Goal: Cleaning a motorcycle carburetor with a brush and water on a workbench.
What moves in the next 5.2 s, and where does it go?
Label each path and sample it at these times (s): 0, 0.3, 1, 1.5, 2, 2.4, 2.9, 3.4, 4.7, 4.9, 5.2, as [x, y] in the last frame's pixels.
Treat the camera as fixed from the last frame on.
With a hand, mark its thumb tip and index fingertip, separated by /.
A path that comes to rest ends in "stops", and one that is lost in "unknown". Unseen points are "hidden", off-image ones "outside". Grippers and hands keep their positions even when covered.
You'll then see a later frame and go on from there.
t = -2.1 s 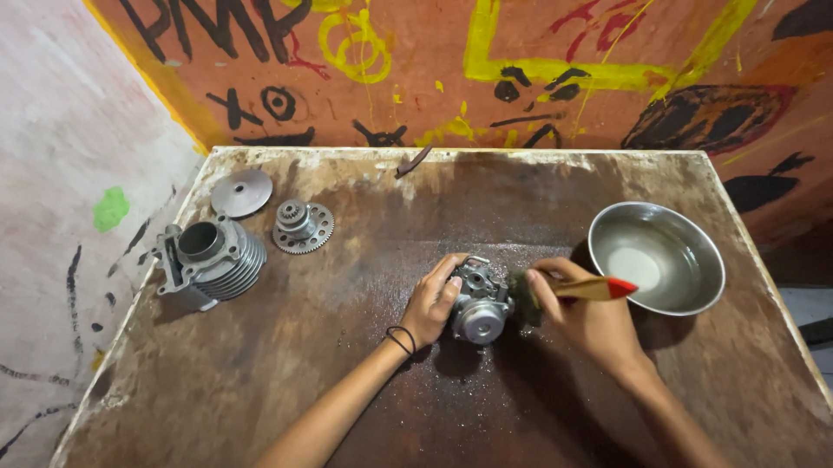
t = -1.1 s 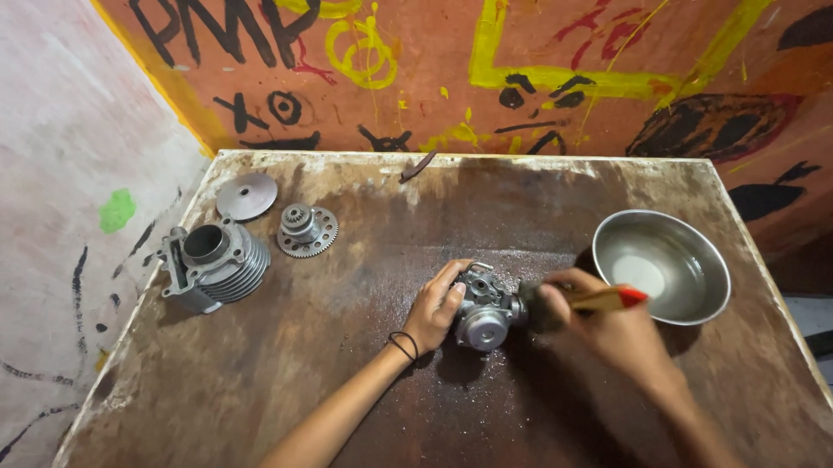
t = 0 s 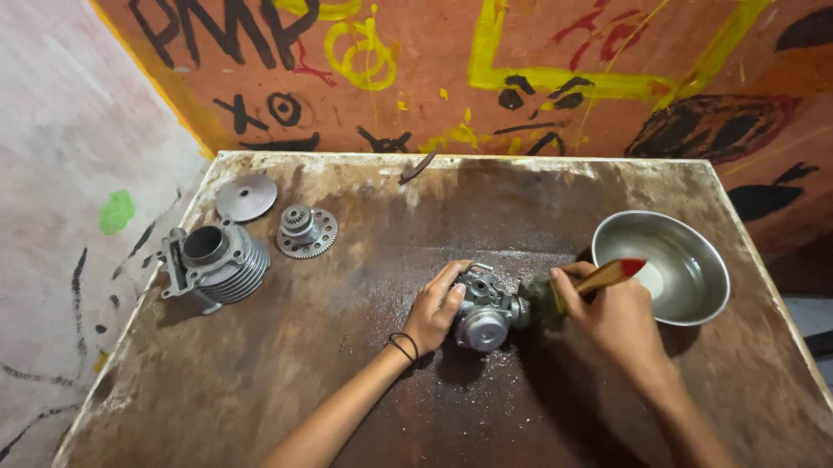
wooden paintbrush with red tip: [586, 285] [581, 293] [580, 312] [582, 318] [535, 365] [527, 362] [534, 367] [531, 357] [532, 350] [556, 334] [562, 334]
right hand: [555, 277]/[559, 275] [542, 291]/[545, 274] [532, 302]/[534, 279] [529, 305]/[528, 279] [513, 343]/[491, 313] [511, 350]/[487, 316] [493, 345]/[475, 331] [497, 338]/[484, 318] [501, 344]/[488, 314] [523, 333]/[511, 303] [516, 331]/[507, 306]

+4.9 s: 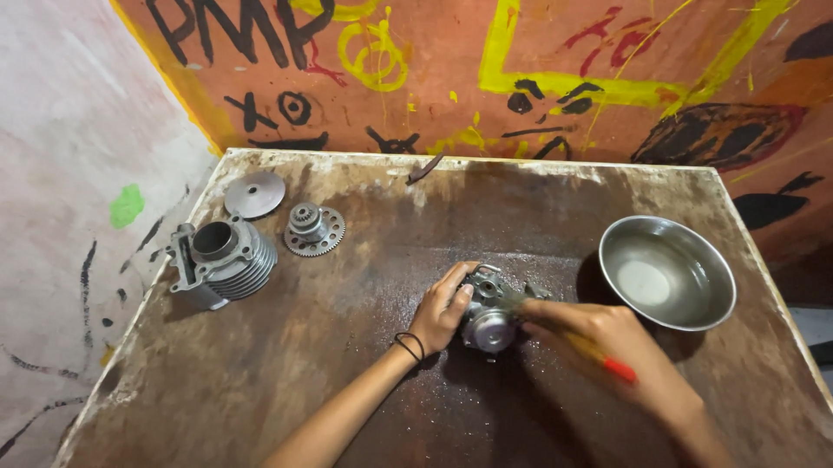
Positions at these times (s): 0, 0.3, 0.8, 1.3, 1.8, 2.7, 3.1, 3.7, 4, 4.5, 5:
wooden paintbrush with red tip: [566, 335] [573, 335] [586, 327] [591, 325] [605, 313] [593, 310] [581, 309] [575, 321] [592, 297] [581, 317] [573, 327]
right hand: [533, 333]/[522, 303] [526, 332]/[518, 306] [531, 326]/[524, 302] [535, 319]/[527, 293] [542, 309]/[541, 289] [548, 308]/[544, 299] [543, 312]/[544, 308] [529, 324]/[520, 298] [549, 304]/[539, 289] [535, 304]/[534, 287] [527, 306]/[524, 288]

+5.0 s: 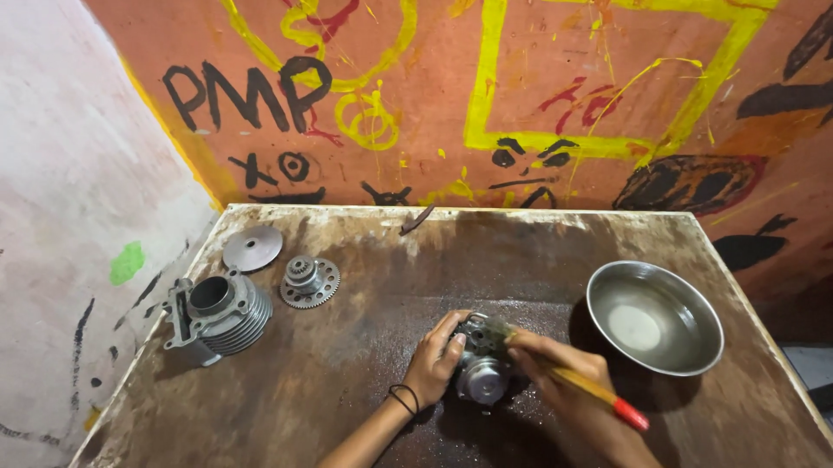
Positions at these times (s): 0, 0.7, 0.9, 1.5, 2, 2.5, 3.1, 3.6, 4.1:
wooden paintbrush with red tip: [562, 374] [557, 386] [558, 370] [554, 382] [546, 388] [532, 389] [397, 338] [409, 326] [395, 328]
left hand: [464, 336]/[471, 314] [462, 336]/[471, 315] [459, 335]/[470, 315] [462, 336]/[471, 314] [456, 339]/[472, 317] [483, 409]/[487, 358] [435, 353]/[423, 330] [446, 337]/[441, 321] [428, 345]/[422, 327]
right hand: [516, 354]/[513, 337] [513, 358]/[505, 342] [513, 352]/[507, 335] [504, 360]/[499, 343] [501, 366]/[496, 348] [490, 373]/[498, 344] [469, 382]/[481, 314] [468, 384]/[484, 318] [465, 399]/[477, 325]

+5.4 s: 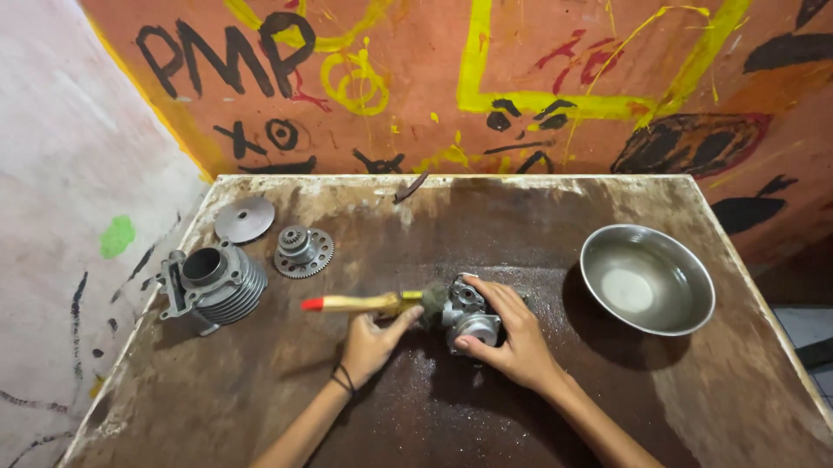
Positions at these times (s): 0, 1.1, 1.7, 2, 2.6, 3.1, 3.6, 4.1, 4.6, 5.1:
wooden paintbrush with red tip: [377, 304] [412, 291] [540, 301] [552, 288] [520, 345] [543, 351] [499, 372] [537, 368] [648, 259] [820, 104]
left hand: [415, 314]/[412, 303] [433, 303]/[435, 288] [498, 340]/[468, 272] [492, 355]/[449, 271] [451, 270]/[457, 251] [461, 272]/[474, 266] [456, 263]/[462, 254] [453, 267]/[456, 259] stops
right hand: [458, 344]/[468, 278] [460, 344]/[471, 276] [494, 294]/[496, 280] [509, 297]/[513, 292] [492, 336]/[482, 309] [510, 335]/[493, 310] [490, 357]/[481, 330] [510, 365]/[502, 339] [620, 265]/[624, 255] [791, 217]/[787, 208]

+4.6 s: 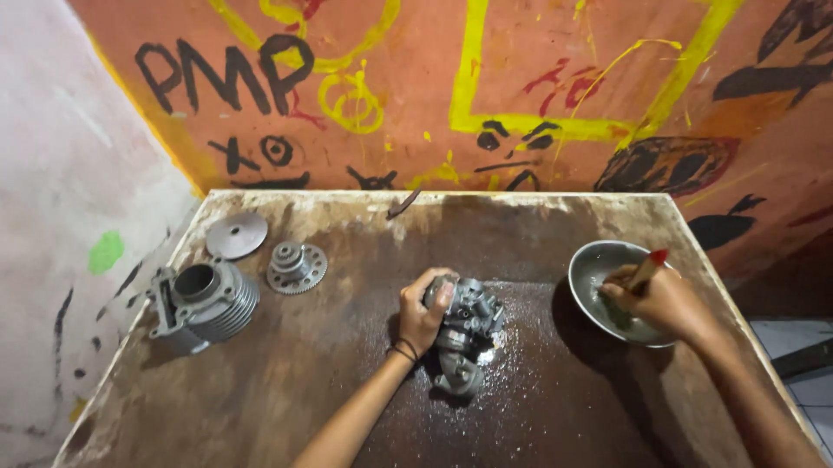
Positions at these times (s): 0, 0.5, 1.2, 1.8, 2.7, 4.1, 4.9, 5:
wooden paintbrush with red tip: [635, 282] [782, 142] [623, 327] [518, 285] [517, 277] [515, 284] [496, 382] [497, 389]
right hand: [609, 287]/[613, 278] [764, 243]/[760, 235] [567, 303]/[564, 279] [488, 297]/[481, 280] [485, 290]/[479, 276] [486, 294]/[485, 281] [494, 359]/[475, 336] [494, 369]/[471, 345]

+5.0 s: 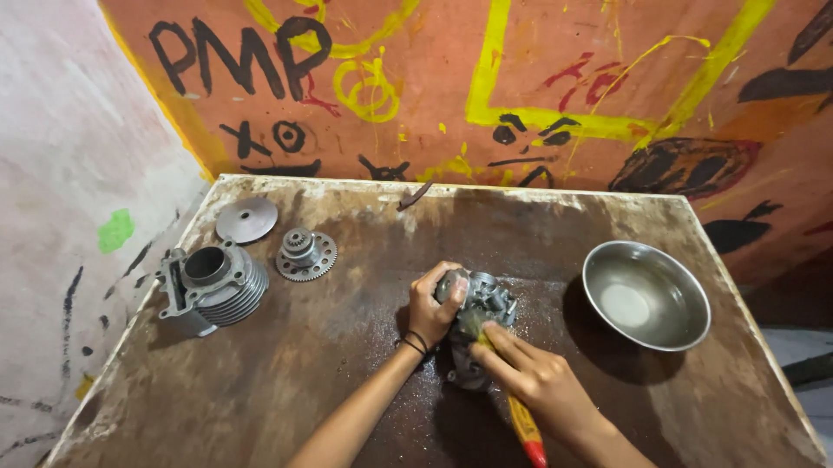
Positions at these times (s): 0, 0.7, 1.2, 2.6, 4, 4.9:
wooden paintbrush with red tip: [506, 382] [521, 365] [533, 376] [522, 381] [572, 323] [577, 309]
right hand: [504, 362]/[482, 337] [499, 358]/[493, 342] [506, 356]/[502, 335] [508, 354]/[504, 335] [533, 310]/[531, 305] [533, 303]/[527, 299]

